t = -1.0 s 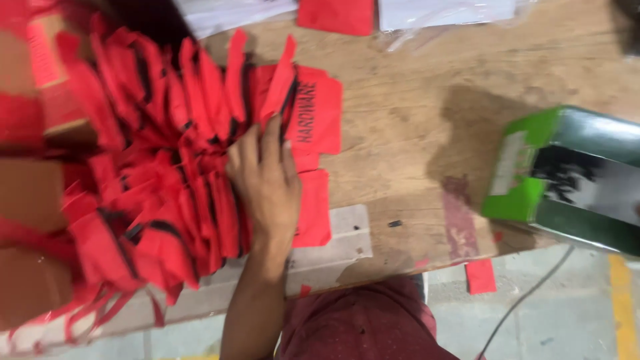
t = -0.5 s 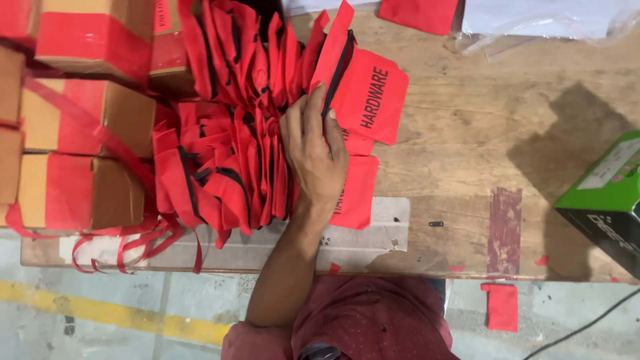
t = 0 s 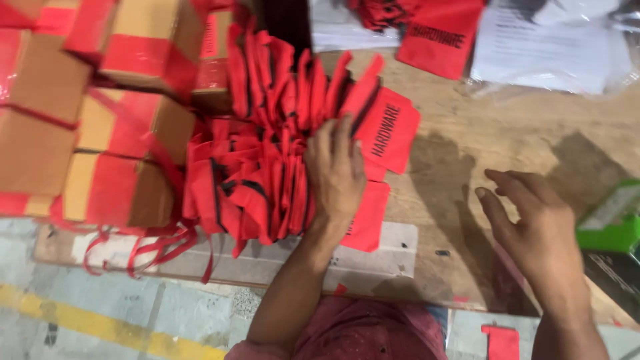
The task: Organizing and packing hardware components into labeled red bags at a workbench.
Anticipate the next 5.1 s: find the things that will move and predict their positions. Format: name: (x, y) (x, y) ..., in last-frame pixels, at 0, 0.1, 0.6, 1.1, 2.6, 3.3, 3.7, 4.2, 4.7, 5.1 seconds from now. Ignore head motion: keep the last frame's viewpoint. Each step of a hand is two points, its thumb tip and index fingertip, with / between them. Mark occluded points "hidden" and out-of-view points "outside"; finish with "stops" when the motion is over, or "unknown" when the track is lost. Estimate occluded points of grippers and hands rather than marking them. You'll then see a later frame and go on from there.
small open brown cardboard box: hidden hidden outside hidden (552, 36) (504, 35) (485, 44) (484, 52) (451, 13) (554, 81)
red HARDWARE drawstring bag: (438, 36) (438, 36) (438, 36) (438, 36) (440, 31) (459, 60) (446, 36) (452, 36) (460, 54) (572, 22)
red fabric drawstring bag: (362, 94) (365, 99) (369, 112) (367, 120) (398, 133) stops
left hand: (352, 144)/(342, 116) (357, 145)/(347, 117) (357, 155)/(358, 126) (366, 158)/(366, 131) (418, 9)/outside (434, 65)/(438, 52) (421, 20)/(426, 12) (438, 24)/(431, 17) (428, 53)/(440, 25) (548, 1)/outside
right hand: (489, 193)/(494, 170) (461, 184)/(464, 163) (451, 78)/(483, 20) unknown

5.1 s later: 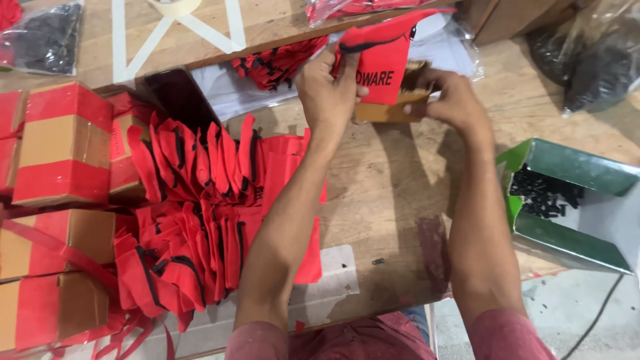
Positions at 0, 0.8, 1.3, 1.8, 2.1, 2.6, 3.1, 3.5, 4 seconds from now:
small open brown cardboard box: (398, 98) (319, 117) (303, 100) stops
red HARDWARE drawstring bag: (378, 60) (315, 72) (396, 56) (418, 56) (418, 59) (392, 95) stops
red fabric drawstring bag: (287, 170) (287, 170) (287, 170) (287, 170) (287, 170) (287, 170) (280, 168) (294, 165) (313, 152)
red HARDWARE drawstring bag: (319, 178) (319, 178) hidden hidden hidden hidden hidden (292, 154) (276, 159)
left hand: (352, 52)/(355, 44) (289, 45)/(291, 40) (375, 48)/(382, 51) (400, 50)/(386, 20) (388, 52)/(376, 22) (369, 74)/(359, 87) (277, 214)/(275, 193) (271, 197)/(258, 175) (288, 206)/(285, 186)
right hand: (410, 108)/(420, 92) (327, 115)/(324, 97) (412, 87)/(411, 79) (434, 83)/(452, 71) (442, 77)/(455, 67) (397, 93)/(395, 89) (309, 178)/(283, 161) (297, 164)/(286, 147) (313, 149)/(313, 127)

